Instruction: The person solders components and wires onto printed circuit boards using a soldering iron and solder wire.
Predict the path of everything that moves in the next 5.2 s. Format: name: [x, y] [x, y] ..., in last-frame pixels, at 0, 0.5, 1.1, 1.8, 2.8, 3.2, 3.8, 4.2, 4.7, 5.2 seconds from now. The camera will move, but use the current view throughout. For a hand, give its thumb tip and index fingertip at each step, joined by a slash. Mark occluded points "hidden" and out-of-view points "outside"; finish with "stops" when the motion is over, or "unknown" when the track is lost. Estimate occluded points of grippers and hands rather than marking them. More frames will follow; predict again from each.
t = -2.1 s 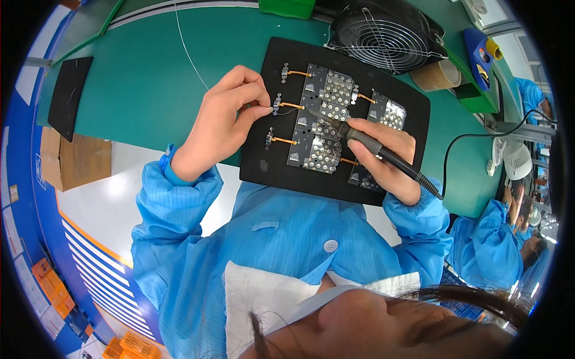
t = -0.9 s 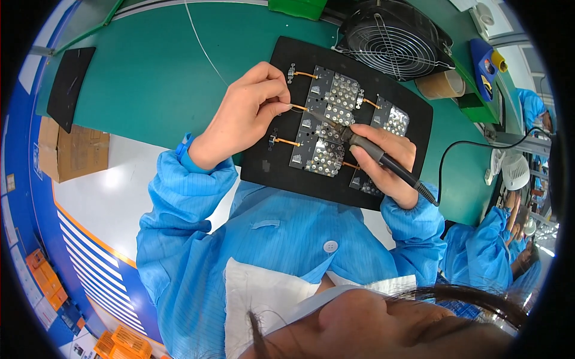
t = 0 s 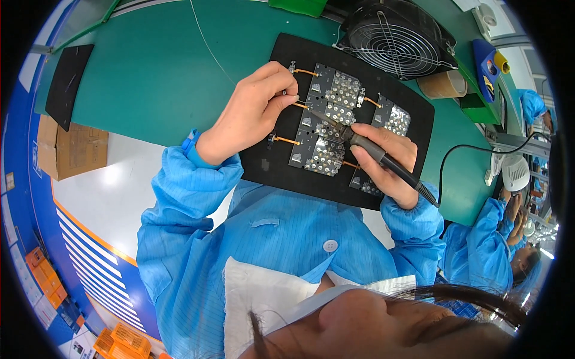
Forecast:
black soldering iron: [375, 151] [374, 151] [375, 150] [375, 150] [376, 148] [377, 149] [377, 150] [389, 154] [473, 131] [384, 187]
thin silver solder wire: [223, 69] [225, 70] [226, 71] [227, 71] [225, 70] [225, 70] [225, 71] [224, 67] [268, 110] [198, 79]
right hand: [354, 150]/[355, 125] [355, 150]/[355, 126] [356, 148]/[356, 124] [355, 149]/[356, 124] [356, 148]/[358, 122] [356, 149]/[358, 123] [355, 150]/[356, 124] [371, 155]/[373, 130] [466, 133]/[478, 122] [367, 185]/[373, 157]

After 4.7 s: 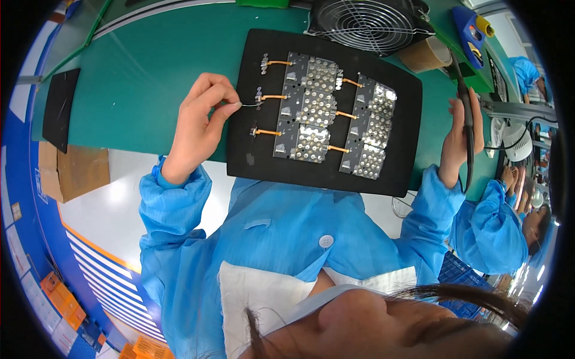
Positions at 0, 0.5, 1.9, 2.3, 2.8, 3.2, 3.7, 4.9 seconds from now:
black soldering iron: [464, 99] [373, 167] [353, 169] [353, 168] [354, 168] [354, 167] [355, 167] [428, 129]
thin silver solder wire: [247, 106] [175, 87] [200, 104] [199, 103] [199, 103] [200, 103] [200, 103] [299, 68]
left hand: [230, 104]/[233, 102] [251, 129]/[252, 127] [269, 132]/[270, 124] stops
right hand: [457, 102]/[468, 89] [355, 168]/[357, 138] [331, 172]/[331, 145] stops

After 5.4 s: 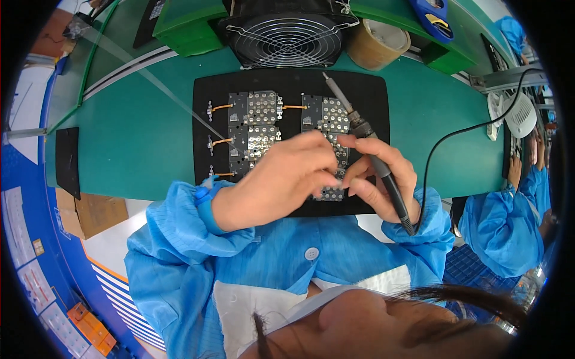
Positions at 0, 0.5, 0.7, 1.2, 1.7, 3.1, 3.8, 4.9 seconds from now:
black soldering iron: [371, 146] [365, 154] [365, 152] [378, 135] [367, 136] [364, 137] [366, 137] [421, 95]
thin silver solder wire: [211, 127] [216, 131] [203, 124] [186, 108] [187, 108] [202, 99] [201, 102] [183, 101]
left hand: [330, 183]/[332, 177] [305, 174]/[310, 163] [293, 177]/[298, 170] [258, 126]/[258, 119] [260, 125]/[260, 117] [280, 114]/[280, 107] [281, 114]/[281, 107] [252, 117]/[251, 113]
right hand: [351, 180]/[353, 142] [353, 178]/[340, 149] [350, 171]/[340, 146] [352, 137]/[352, 111] [348, 138]/[344, 115] [346, 139]/[340, 116] [346, 139]/[342, 116] [412, 88]/[420, 68]

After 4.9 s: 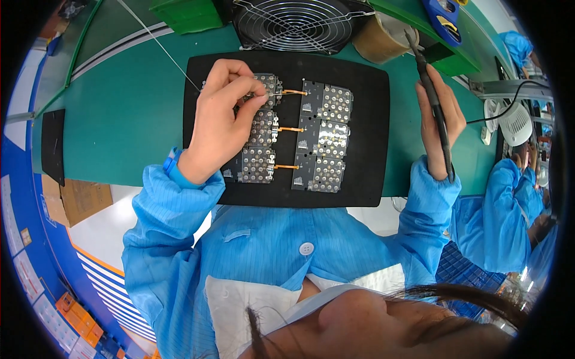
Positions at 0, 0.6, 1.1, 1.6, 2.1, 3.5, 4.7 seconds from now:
black soldering iron: [430, 94] [376, 163] [372, 164] [373, 164] [375, 165] [379, 163] [433, 102]
thin silver solder wire: [186, 75] [191, 100] [198, 105] [206, 102] [209, 102] [208, 104] [191, 106]
left hand: [259, 98]/[259, 93] [268, 133]/[271, 127] [273, 132]/[276, 127] [286, 130]/[286, 122] [294, 127]/[292, 122] [293, 128]/[291, 122] [263, 133]/[264, 131]
right hand: [421, 87]/[433, 69] [357, 163]/[359, 142] [354, 164]/[355, 143] [355, 164]/[355, 143] [357, 165]/[356, 143] [356, 164]/[358, 142] [420, 80]/[431, 64]

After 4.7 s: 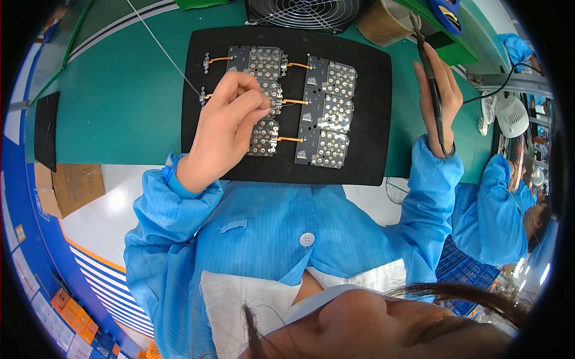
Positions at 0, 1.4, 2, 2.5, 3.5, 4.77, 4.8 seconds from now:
black soldering iron: [432, 85] [370, 179] [372, 177] stops
thin silver solder wire: [187, 80] [214, 96] stops
left hand: [260, 109]/[261, 107] [277, 145]/[280, 143] [289, 139]/[288, 132] stops
right hand: [420, 64]/[430, 48] [352, 178]/[355, 160] [356, 177]/[359, 157] stops

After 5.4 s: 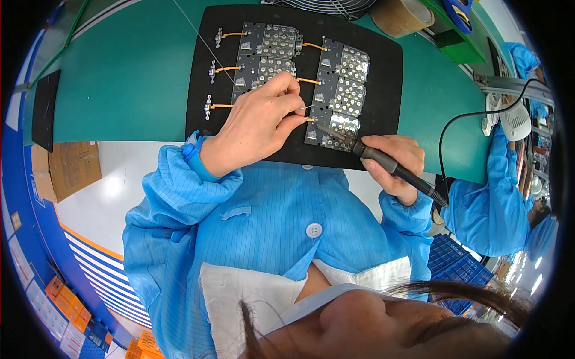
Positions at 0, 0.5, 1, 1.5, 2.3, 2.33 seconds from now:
black soldering iron: [382, 160] [382, 160] [382, 160] [414, 152] [442, 88] [441, 91]
right hand: [361, 161]/[365, 139] [361, 162]/[365, 140] [361, 162]/[365, 140] [395, 150]/[401, 130] [427, 71]/[431, 55] [428, 76]/[431, 61]

